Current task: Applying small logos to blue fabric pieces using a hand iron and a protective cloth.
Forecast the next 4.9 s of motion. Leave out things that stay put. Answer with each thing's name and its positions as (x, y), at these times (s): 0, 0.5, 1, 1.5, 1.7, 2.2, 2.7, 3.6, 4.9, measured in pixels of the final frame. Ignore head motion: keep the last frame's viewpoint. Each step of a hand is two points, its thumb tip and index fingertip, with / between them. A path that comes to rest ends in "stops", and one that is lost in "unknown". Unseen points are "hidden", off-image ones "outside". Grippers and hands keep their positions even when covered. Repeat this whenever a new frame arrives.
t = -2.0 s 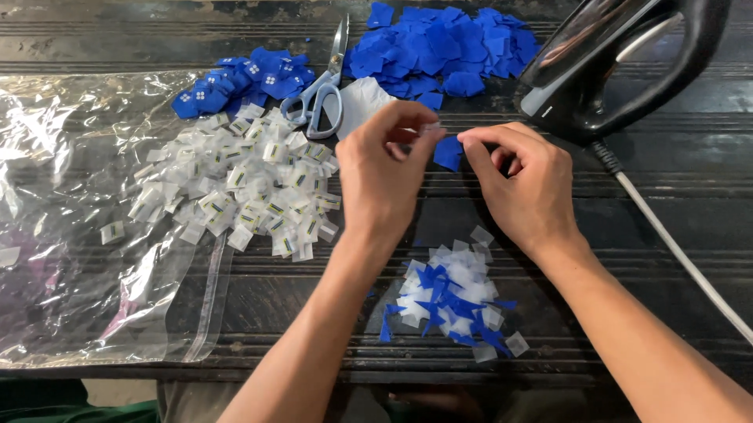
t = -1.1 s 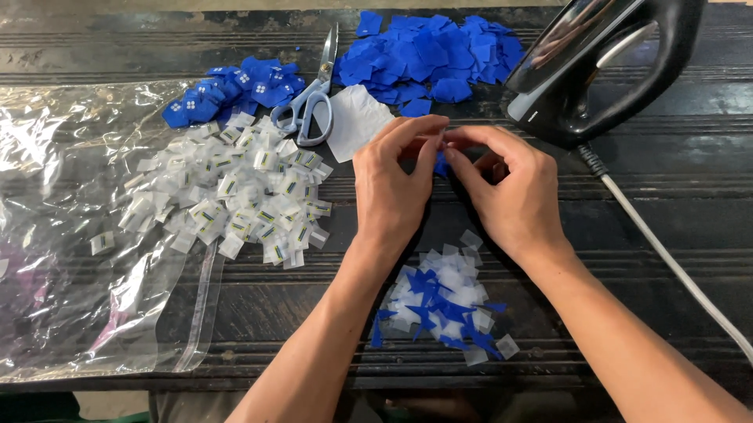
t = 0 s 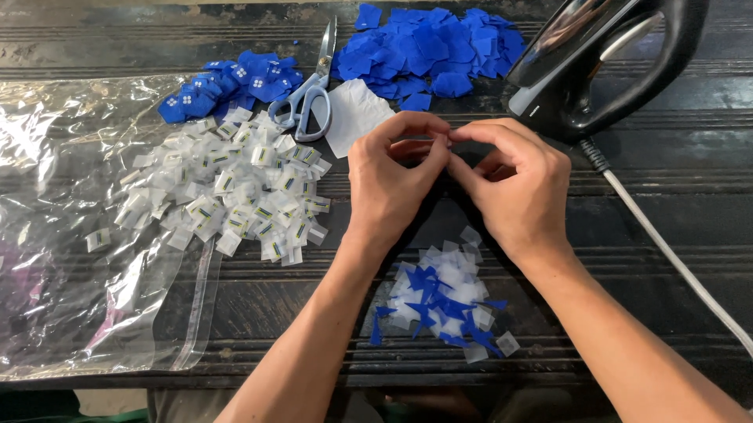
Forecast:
small translucent logo transfer film: (449, 141) (449, 143) (449, 137) (434, 144) stops
left hand: (443, 140)/(450, 128) (442, 138)/(445, 128) (433, 134)/(437, 121) (435, 162)/(427, 153) (436, 162)/(428, 154) (439, 161)/(428, 153) (437, 162)/(427, 154) (438, 162)/(427, 154) (437, 157)/(423, 148)
right hand: (444, 152)/(454, 135) (442, 148)/(454, 136) (450, 147)/(456, 139) (443, 144)/(440, 137) (439, 147)/(437, 141) (439, 149)/(439, 126) stops

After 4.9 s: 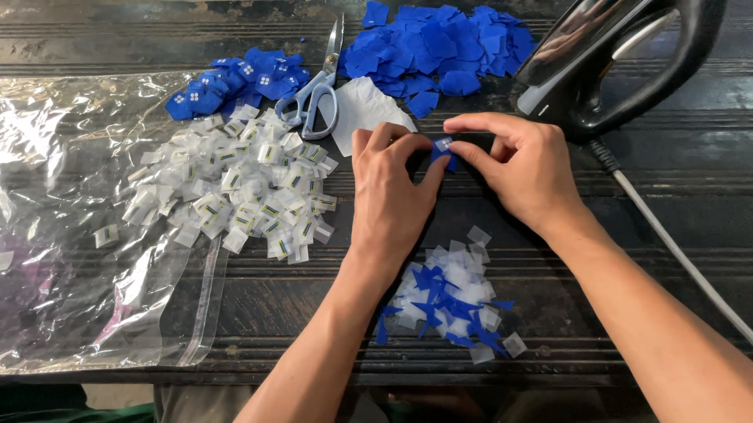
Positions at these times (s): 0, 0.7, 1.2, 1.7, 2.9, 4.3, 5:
white protective cloth: (368, 110) (368, 110) (368, 110) (370, 109) (435, 95) (463, 150) (464, 162)
left hand: (445, 156)/(431, 147) (445, 161)/(431, 151) (424, 149)/(424, 141) (380, 146)/(377, 128) (431, 137)/(445, 129) (427, 138)/(406, 111) (424, 147)/(404, 121)
right hand: (457, 140)/(450, 121) (445, 143)/(441, 124) (459, 124)/(450, 116) (470, 116)/(464, 117) (504, 98)/(462, 139) (474, 124)/(495, 148) (473, 132)/(494, 113)

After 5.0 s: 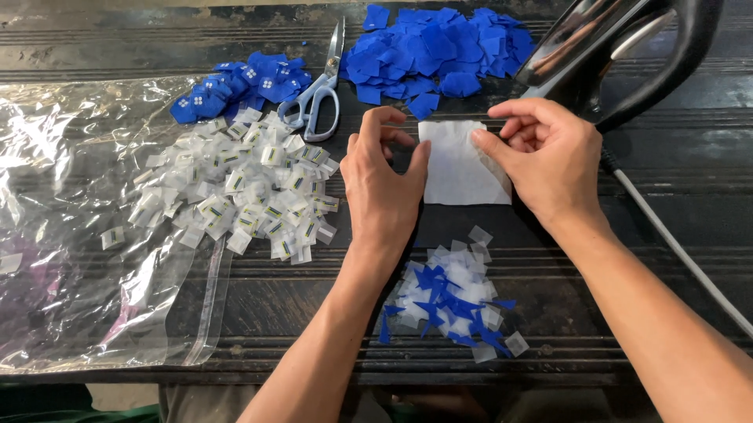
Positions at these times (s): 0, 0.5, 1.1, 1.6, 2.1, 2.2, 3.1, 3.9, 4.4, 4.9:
black clothes iron: (612, 65) (612, 65) (612, 65) (612, 65) (619, 31) (622, 44) (578, 160) (566, 156) stops
left hand: (424, 148)/(404, 123) (444, 149)/(429, 128) (456, 158)/(431, 130) (454, 161)/(434, 132) (452, 160)/(431, 136) (452, 161)/(432, 136) (458, 170)/(430, 133) (465, 176)/(432, 132) stops
right hand: (472, 133)/(493, 114) (478, 127)/(478, 131) (475, 124)/(475, 134) (669, 52)/(722, 96) (688, 0)/(696, 21) outside/(715, 4) (547, 105)/(589, 99) (523, 118)/(560, 107) (525, 120)/(562, 110) (519, 116)/(557, 108)

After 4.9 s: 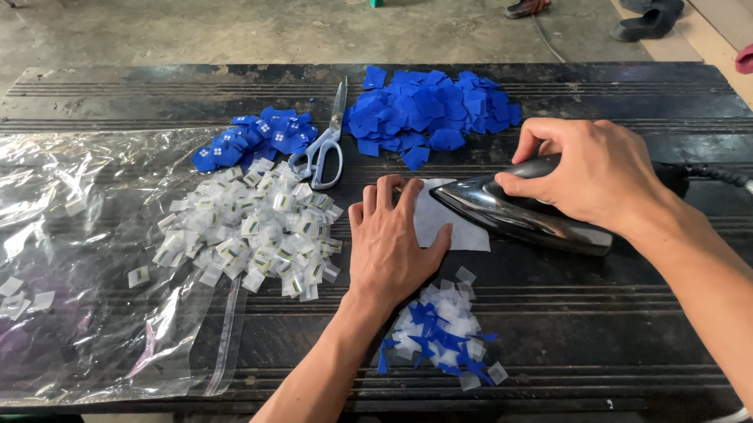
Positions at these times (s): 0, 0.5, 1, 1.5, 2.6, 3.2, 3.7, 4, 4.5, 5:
black clothes iron: (535, 206) (562, 174) (585, 115) (566, 115) stops
white protective cloth: (448, 216) (449, 215) (450, 214) (449, 213) (449, 193) (447, 190) (450, 187) (446, 183) (418, 168) (395, 184)
left hand: (449, 226)/(423, 187) (448, 227)/(422, 189) (448, 226)/(423, 189) (447, 225)/(421, 189) (433, 218)/(433, 213) (433, 216)/(436, 205) (427, 206)/(432, 191) (424, 201)/(426, 189) (384, 183)/(386, 174) (374, 209)/(383, 199)
right hand: (495, 178)/(526, 172) (544, 124)/(566, 123) (668, 66)/(661, 91) (645, 83)/(622, 102) (506, 174)/(500, 173) (497, 176)/(490, 176) (502, 194)/(489, 204) (461, 212)/(444, 206) stops

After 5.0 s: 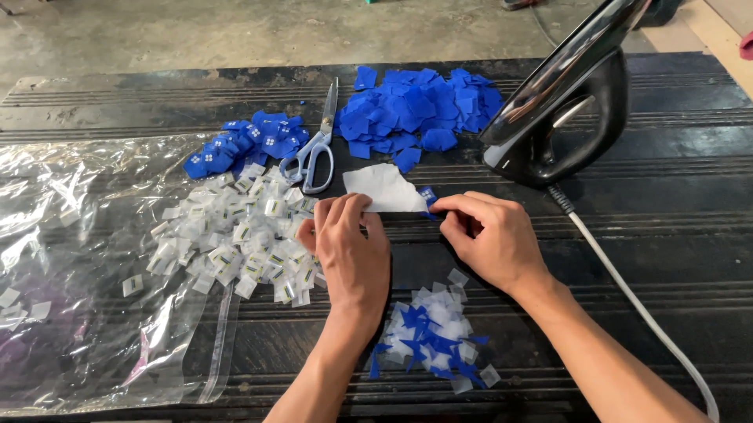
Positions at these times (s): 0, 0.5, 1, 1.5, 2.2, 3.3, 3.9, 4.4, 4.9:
white protective cloth: (384, 189) (361, 183) (359, 173) (346, 182) stops
left hand: (362, 215)/(371, 204) (376, 203)/(352, 196) (385, 200)/(348, 188) (384, 197)/(346, 185) (424, 219)/(419, 199) (427, 204)/(428, 194) stops
right hand: (449, 214)/(431, 210) (450, 214)/(431, 211) (450, 213)/(432, 211) (450, 212)/(432, 210) (431, 212)/(432, 188) (436, 209)/(441, 179) (442, 204)/(444, 197) (441, 206)/(443, 196) (441, 202)/(438, 198)

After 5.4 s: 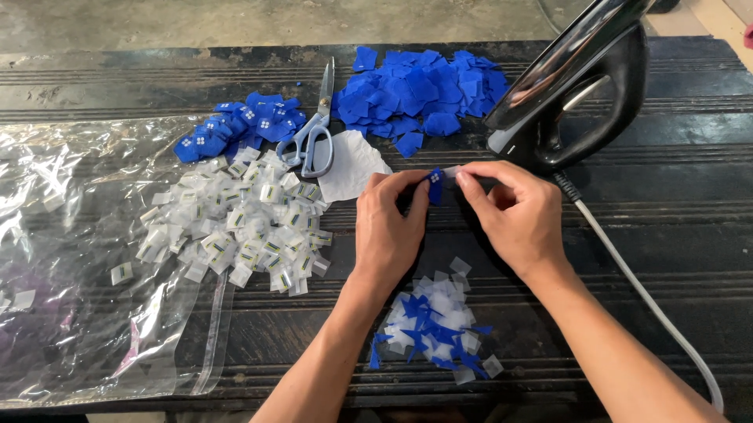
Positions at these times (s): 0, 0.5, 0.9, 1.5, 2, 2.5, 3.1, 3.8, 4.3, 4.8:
blue fabric piece: (435, 187) (425, 179) (425, 178) (305, 102) hidden hidden hidden hidden hidden hidden
small translucent logo transfer film: (452, 172) (456, 267) (458, 280) hidden hidden hidden hidden hidden hidden hidden
blue fabric piece: (408, 143) (408, 143) (408, 143) (408, 143) (408, 143) (408, 143) (409, 154) (424, 194) stops
left hand: (423, 185)/(429, 176) (413, 179)/(419, 166) (415, 180)/(411, 158) (295, 106)/(297, 101) (292, 111)/(298, 114) (407, 186)/(413, 170) (378, 184)/(398, 174) (370, 188)/(387, 178) (363, 185)/(380, 175) (359, 183)/(377, 178)
right hand: (459, 173)/(460, 171) (458, 280)/(459, 280) (448, 262)/(448, 248) (437, 200)/(446, 201) (434, 201)/(443, 204) (426, 188)/(430, 182) (409, 168)/(405, 161) (428, 204)/(424, 182) (461, 175)/(443, 173) (459, 178)/(446, 184)

